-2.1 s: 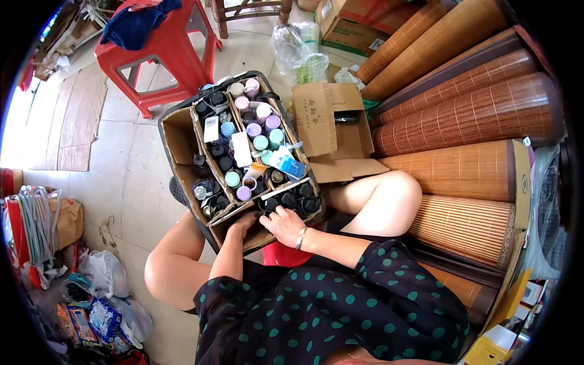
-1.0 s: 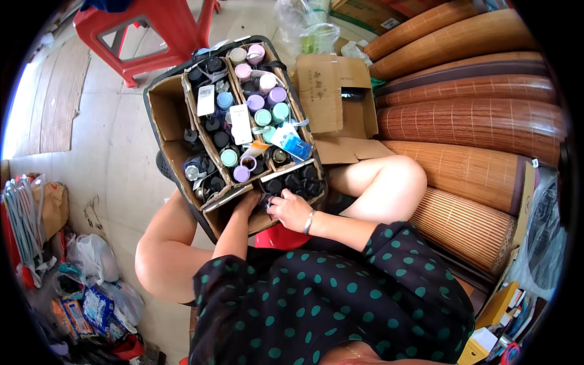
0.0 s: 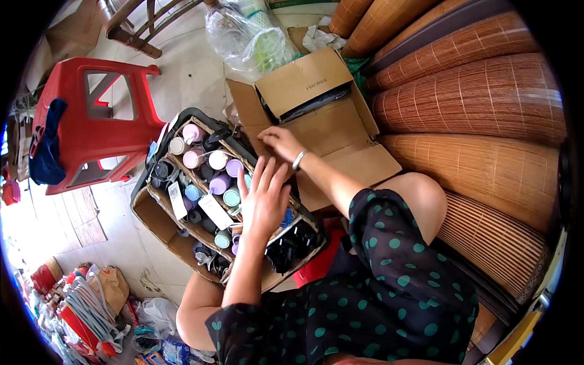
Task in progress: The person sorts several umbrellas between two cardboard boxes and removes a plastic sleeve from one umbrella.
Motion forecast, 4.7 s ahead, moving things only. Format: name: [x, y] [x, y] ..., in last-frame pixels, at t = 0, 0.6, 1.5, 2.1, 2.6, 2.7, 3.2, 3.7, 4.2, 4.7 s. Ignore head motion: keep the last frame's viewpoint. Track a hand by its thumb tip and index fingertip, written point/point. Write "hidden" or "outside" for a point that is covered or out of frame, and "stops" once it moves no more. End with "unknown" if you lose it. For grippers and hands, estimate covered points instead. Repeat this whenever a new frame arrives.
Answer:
brown cardboard box with flaps: [319, 123] [304, 111] [321, 122] stops
grey-brown umbrella in plastic sleeve: hidden [297, 84] [305, 114] [273, 233] [214, 336] [223, 334] [261, 326] [268, 287] [266, 265] [274, 241]
dark blue umbrella in plastic sleeve: hidden [298, 104] [298, 157] [297, 232] [244, 294] [244, 288] [264, 254] stops
left hand: [284, 187]/[283, 170] [286, 179]/[281, 176] [287, 175]/[281, 175] [320, 253]/[262, 221] [212, 350]/[211, 333] [221, 353]/[217, 333] [251, 358]/[239, 322] [242, 303]/[263, 289] [248, 285]/[256, 276] [246, 231]/[255, 231]
right hand: [263, 137]/[259, 136] [287, 58]/[279, 38] [308, 120]/[295, 100] [270, 285]/[252, 196] [244, 304]/[230, 287] [247, 291]/[231, 282] [270, 252]/[259, 252] [268, 246]/[255, 244] [264, 298]/[251, 291] [290, 248]/[283, 238]

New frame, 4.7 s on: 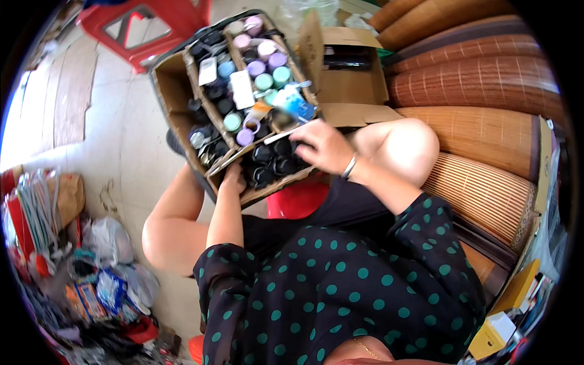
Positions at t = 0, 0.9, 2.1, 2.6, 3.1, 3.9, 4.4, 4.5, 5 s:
bunch of maroon and blue-grey sleeved umbrellas: [347, 58] [359, 67] [250, 193] [243, 180] [250, 176] stops
steel-blue umbrella with black handle: hidden hidden hidden hidden hidden hidden [378, 75] [379, 83] [238, 181]
left hand: [238, 157]/[246, 160] [225, 187]/[228, 192] [206, 173]/[218, 164] [226, 161]/[234, 157] [228, 156]/[242, 161] [220, 167]/[229, 175] [229, 154]/[239, 159] [230, 160]/[233, 160] [188, 183]/[192, 169]
right hand: [301, 151]/[297, 137] [331, 74]/[327, 59] [285, 229]/[257, 164] [254, 191]/[238, 163] [353, 87]/[352, 79] [333, 71]/[327, 64] [374, 88]/[374, 68] [376, 98]/[379, 69] [246, 188]/[226, 174]

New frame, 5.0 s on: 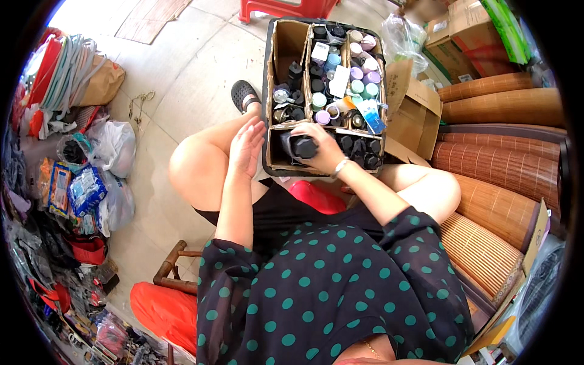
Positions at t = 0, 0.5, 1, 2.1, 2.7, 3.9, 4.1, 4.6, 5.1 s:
steel-blue umbrella with black handle: [299, 146] [296, 143] hidden [281, 139] [281, 139] [281, 139] [281, 139] hidden hidden
lavender-blue umbrella with silver handle: [281, 94] [281, 94] [281, 94] [281, 94] [280, 99] [295, 147] [288, 165] [279, 162] [291, 156]
left hand: [250, 126]/[255, 119] [287, 133]/[282, 117] [288, 130]/[285, 111] [281, 150]/[269, 120] [277, 161]/[271, 149] [255, 158]/[253, 151] [261, 154]/[259, 146] [252, 152]/[250, 144] [285, 140]/[280, 123]
right hand: [301, 157]/[295, 134] [296, 150]/[299, 145] [338, 153]/[339, 148] [298, 165]/[293, 155] [286, 104]/[282, 93] [306, 155]/[309, 130] [293, 177]/[286, 153] [276, 165]/[279, 119] [295, 166]/[299, 136]

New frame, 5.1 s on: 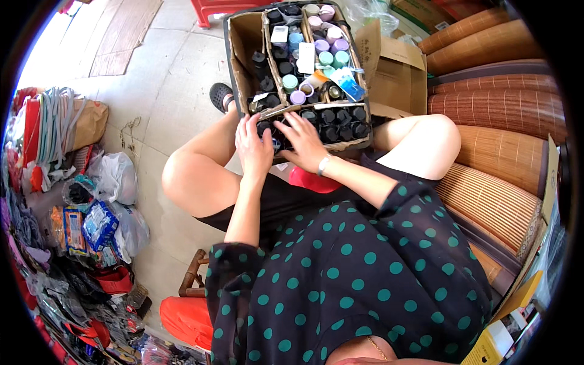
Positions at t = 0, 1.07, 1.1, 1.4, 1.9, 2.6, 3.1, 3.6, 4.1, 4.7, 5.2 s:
navy umbrella in shiny sleeve: [259, 59] [259, 59] [259, 59] [259, 59] [259, 59] [261, 63] [279, 43] [338, 125] [296, 130] hidden hidden
bright blue umbrella with black handle: hidden [264, 86] [264, 86] [264, 86] [264, 86] [264, 86] [264, 86] [264, 86] [264, 86] [264, 88] [247, 75]
left hand: [265, 131]/[256, 115] [291, 149]/[287, 137] [288, 150]/[284, 139] [282, 151]/[283, 127] [296, 144]/[293, 136] [303, 143]/[296, 136] [302, 143]/[295, 134] [298, 142]/[292, 131] [296, 146]/[295, 128] [263, 95]/[261, 81] [245, 82]/[238, 73]
right hand: [283, 153]/[278, 123] [305, 149]/[303, 132] [300, 151]/[299, 133] [302, 163]/[296, 141] [330, 143]/[329, 142] [255, 67]/[249, 63] [312, 55]/[310, 40] [363, 131]/[363, 123] [294, 146]/[295, 141] [296, 138]/[296, 110] [288, 133]/[294, 104]

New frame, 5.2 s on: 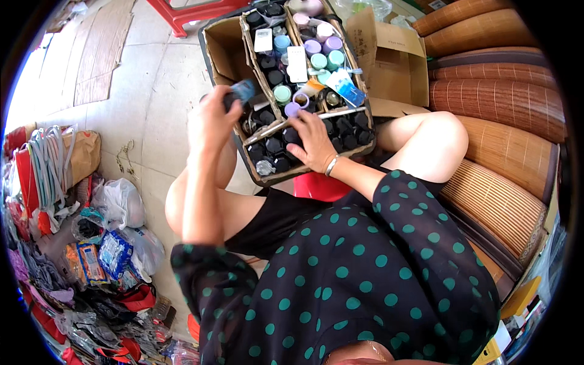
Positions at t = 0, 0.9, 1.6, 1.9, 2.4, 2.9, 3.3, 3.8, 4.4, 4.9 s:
brown cardboard box with flaps: [391, 68] [391, 68] [391, 68] [391, 68] [391, 68] [391, 68] [391, 68] [402, 73] [449, 11] [395, 32]
bright blue umbrella with black handle: [237, 95] [338, 126] hidden hidden hidden hidden hidden hidden hidden hidden
left hand: [236, 103]/[227, 93] [300, 155]/[288, 142] [288, 153]/[278, 136] [292, 151]/[289, 146] [292, 152]/[291, 142] [280, 163]/[277, 152] [247, 155]/[235, 146] [246, 148]/[233, 141] [243, 153]/[232, 145] [250, 149]/[238, 141]
right hand: [289, 147]/[292, 117] [335, 131]/[347, 113] [267, 132]/[268, 118] [286, 120]/[284, 111] [280, 124]/[274, 111] [288, 117]/[286, 101] [407, 107]/[408, 109] [389, 103]/[386, 103] [486, 34]/[482, 27] [412, 68]/[412, 68]

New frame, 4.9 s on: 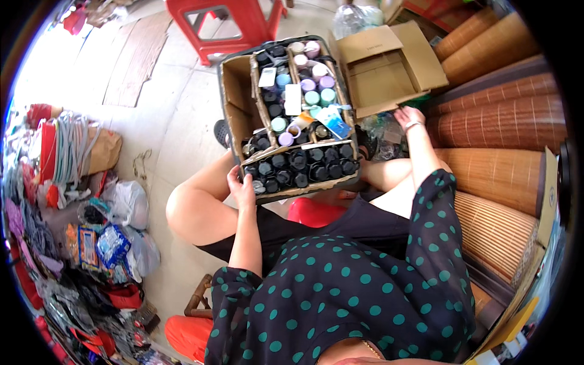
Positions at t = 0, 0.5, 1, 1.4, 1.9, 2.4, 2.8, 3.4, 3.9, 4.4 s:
left hand: [247, 174]/[237, 166] [242, 143]/[228, 138] [238, 141]/[232, 138] [239, 140]/[232, 139] [224, 147]/[213, 145] [182, 198]/[180, 191] [181, 185]/[181, 180] [178, 189]/[179, 185] [177, 190]/[178, 185] unknown
right hand: [403, 105]/[404, 105] [266, 141]/[257, 134] [250, 164]/[252, 151] [253, 166]/[259, 154] [335, 142]/[327, 124] [380, 143]/[381, 128] [281, 116]/[281, 104] [267, 97]/[274, 83] [258, 91]/[262, 76] [277, 58]/[275, 49]

